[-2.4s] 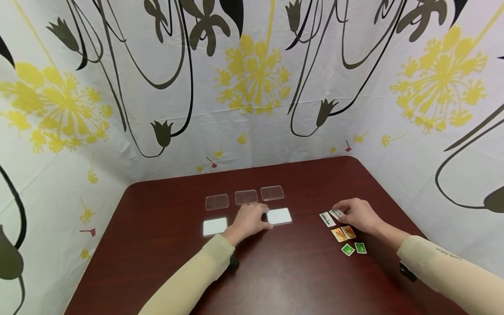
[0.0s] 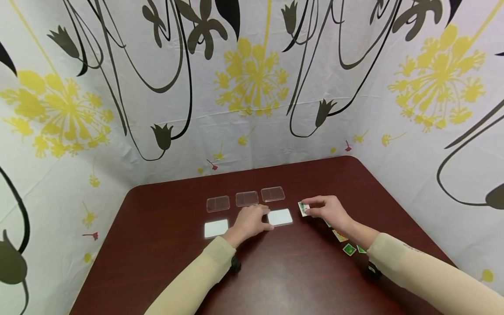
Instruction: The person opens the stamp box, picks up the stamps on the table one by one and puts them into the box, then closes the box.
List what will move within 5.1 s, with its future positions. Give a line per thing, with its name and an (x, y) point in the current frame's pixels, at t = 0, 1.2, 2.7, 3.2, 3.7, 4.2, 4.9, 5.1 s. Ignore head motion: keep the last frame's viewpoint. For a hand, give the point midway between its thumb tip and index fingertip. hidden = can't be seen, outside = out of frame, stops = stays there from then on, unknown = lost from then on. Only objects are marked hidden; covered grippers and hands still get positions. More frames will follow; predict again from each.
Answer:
white and green stamp: (304, 208) (287, 214) stops
right hand: (309, 207) (293, 206) (290, 208) (292, 203) (295, 197) (309, 195) (329, 204) (330, 210)

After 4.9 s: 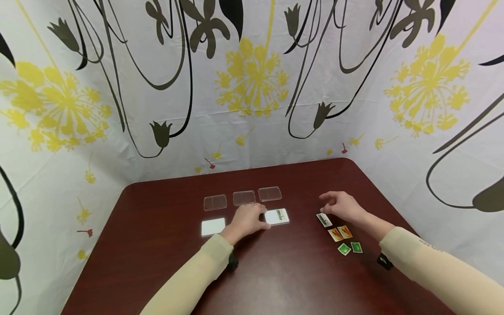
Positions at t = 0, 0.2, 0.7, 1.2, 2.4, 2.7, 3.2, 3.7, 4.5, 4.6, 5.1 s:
white and green stamp: (324, 220) (325, 219) (324, 219) (323, 217) (322, 213) (319, 211) (312, 209) (303, 208) (287, 208) (285, 208) (277, 212)
right hand: (325, 204) (326, 210) (325, 214) (325, 218) (324, 208) (322, 206) (316, 204) (308, 204) (292, 204) (290, 204) (282, 209)

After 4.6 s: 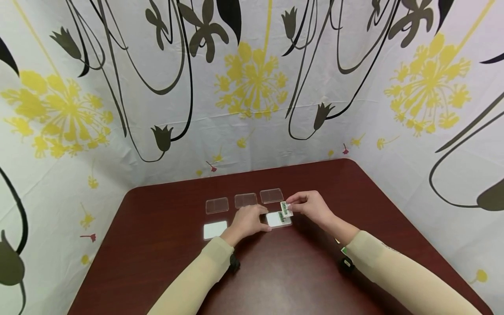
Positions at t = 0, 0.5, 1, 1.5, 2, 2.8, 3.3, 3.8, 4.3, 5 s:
white and green stamp: (287, 209) (278, 213) (274, 217) stops
left hand: (275, 220) (275, 220) (275, 220) (275, 221) (275, 221) (275, 220) (274, 221) (266, 220) (257, 221) (251, 226)
right hand: (292, 206) (283, 211) (278, 215) (277, 215) (278, 216) (276, 210) (282, 205) (297, 202) (317, 202) (338, 220)

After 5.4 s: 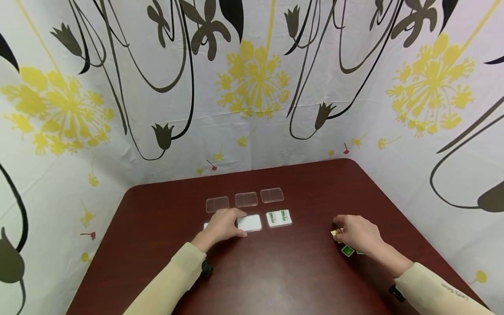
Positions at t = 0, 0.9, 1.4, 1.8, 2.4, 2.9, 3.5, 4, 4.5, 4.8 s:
orange stamp: (336, 234) (336, 233) (336, 235) (333, 232) (329, 225) (318, 214) (302, 212) (284, 212) (268, 212) (259, 215)
right hand: (338, 231) (338, 233) (337, 235) (336, 232) (332, 222) (322, 212) (304, 212) (287, 208) (271, 209) (262, 212)

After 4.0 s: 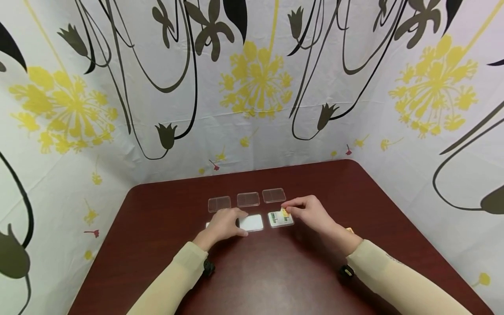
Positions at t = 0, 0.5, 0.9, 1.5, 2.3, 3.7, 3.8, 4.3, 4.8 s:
orange stamp: (286, 212) (270, 212) (261, 215) (257, 220) stops
right hand: (288, 208) (273, 209) (264, 212) (261, 217) (261, 217) (273, 202) (279, 200) (308, 203) (344, 208)

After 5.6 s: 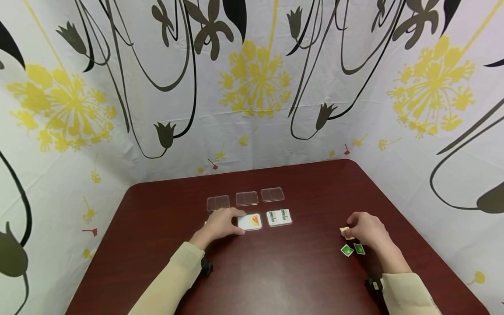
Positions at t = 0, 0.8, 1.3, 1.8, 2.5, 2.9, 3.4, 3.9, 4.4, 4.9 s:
orange stamp: (346, 233) (346, 233) (343, 231) (342, 221) (328, 210) (317, 207) (300, 204) (285, 203) (267, 206) (250, 210)
right hand: (351, 231) (350, 234) (345, 230) (346, 215) (333, 207) (322, 203) (306, 201) (290, 201) (272, 204) (255, 207)

